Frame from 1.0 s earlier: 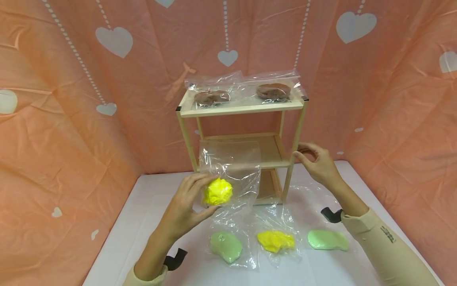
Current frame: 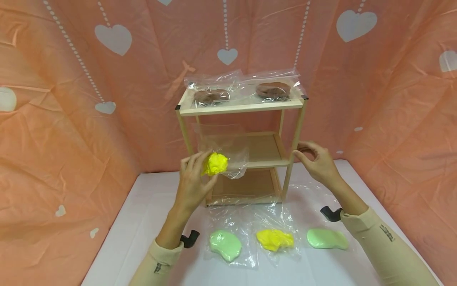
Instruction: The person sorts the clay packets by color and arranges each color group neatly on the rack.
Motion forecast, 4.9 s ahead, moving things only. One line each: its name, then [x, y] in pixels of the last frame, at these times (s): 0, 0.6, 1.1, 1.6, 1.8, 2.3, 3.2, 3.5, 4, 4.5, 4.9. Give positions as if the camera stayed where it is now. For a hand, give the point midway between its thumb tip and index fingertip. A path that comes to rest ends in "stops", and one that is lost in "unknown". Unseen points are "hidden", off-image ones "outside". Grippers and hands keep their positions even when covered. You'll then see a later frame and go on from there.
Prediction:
round yellow clay packet: [216, 164] [215, 159] [216, 155] stops
left hand: [212, 164] [212, 159] [213, 155] [213, 152] [213, 151] [213, 151] [212, 152] [211, 153] [205, 158] [189, 155] [186, 153]

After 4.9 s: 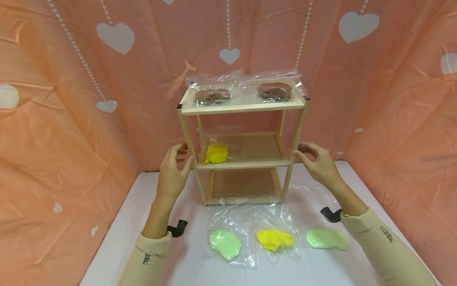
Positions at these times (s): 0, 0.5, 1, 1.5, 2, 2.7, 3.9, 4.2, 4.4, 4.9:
oblong yellow clay packet: [274, 240] [274, 240] [274, 240] [274, 240] [274, 240] [275, 239] [277, 243] [281, 240] [283, 236] [291, 227]
right hand: [292, 150] [291, 155] [293, 169] [292, 200] [282, 221] [278, 237] [283, 244] [286, 241] [288, 236] [299, 227]

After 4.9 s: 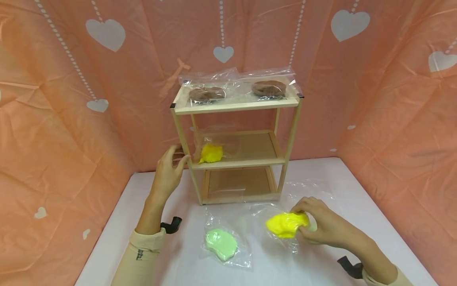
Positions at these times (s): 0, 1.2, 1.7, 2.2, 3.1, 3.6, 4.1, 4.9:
oblong yellow clay packet: [286, 224] [272, 186] [268, 170] [263, 154] [256, 142] [254, 145] [252, 148] [252, 150]
right hand: [294, 224] [285, 187] [278, 170] [273, 156] [263, 144] [260, 147] [258, 149] [257, 151]

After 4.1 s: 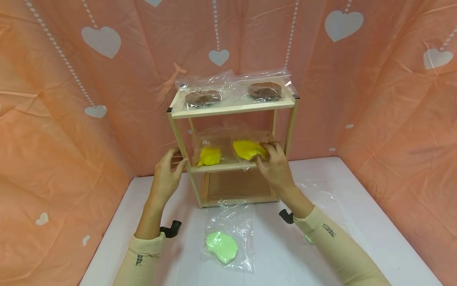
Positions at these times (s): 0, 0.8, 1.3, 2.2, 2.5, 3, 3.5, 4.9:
right hand: [256, 151] [254, 152] [258, 161] [240, 207] [233, 220] [225, 237] [225, 247] [230, 248]

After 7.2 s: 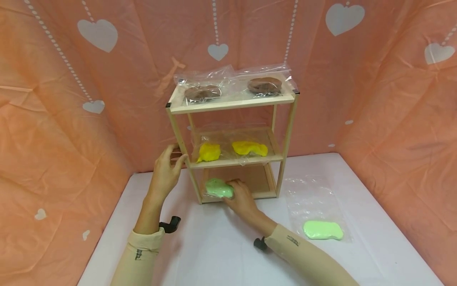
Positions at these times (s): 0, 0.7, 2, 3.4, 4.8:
right hand: [222, 192] [220, 191] [222, 187] [239, 196] [295, 204]

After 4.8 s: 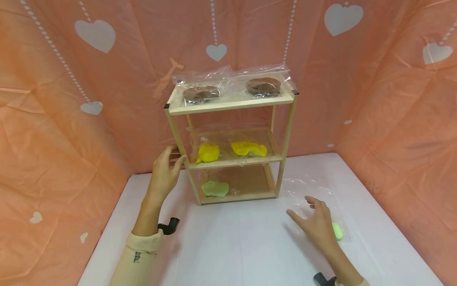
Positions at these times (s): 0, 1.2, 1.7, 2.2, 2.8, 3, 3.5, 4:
oblong green clay packet: [336, 231] [322, 229] [320, 224] [319, 222] [317, 223] [318, 222] [326, 215] [319, 218]
right hand: [294, 204] [323, 223] [320, 224] [317, 225] [317, 227] [318, 225] [323, 218] [314, 217]

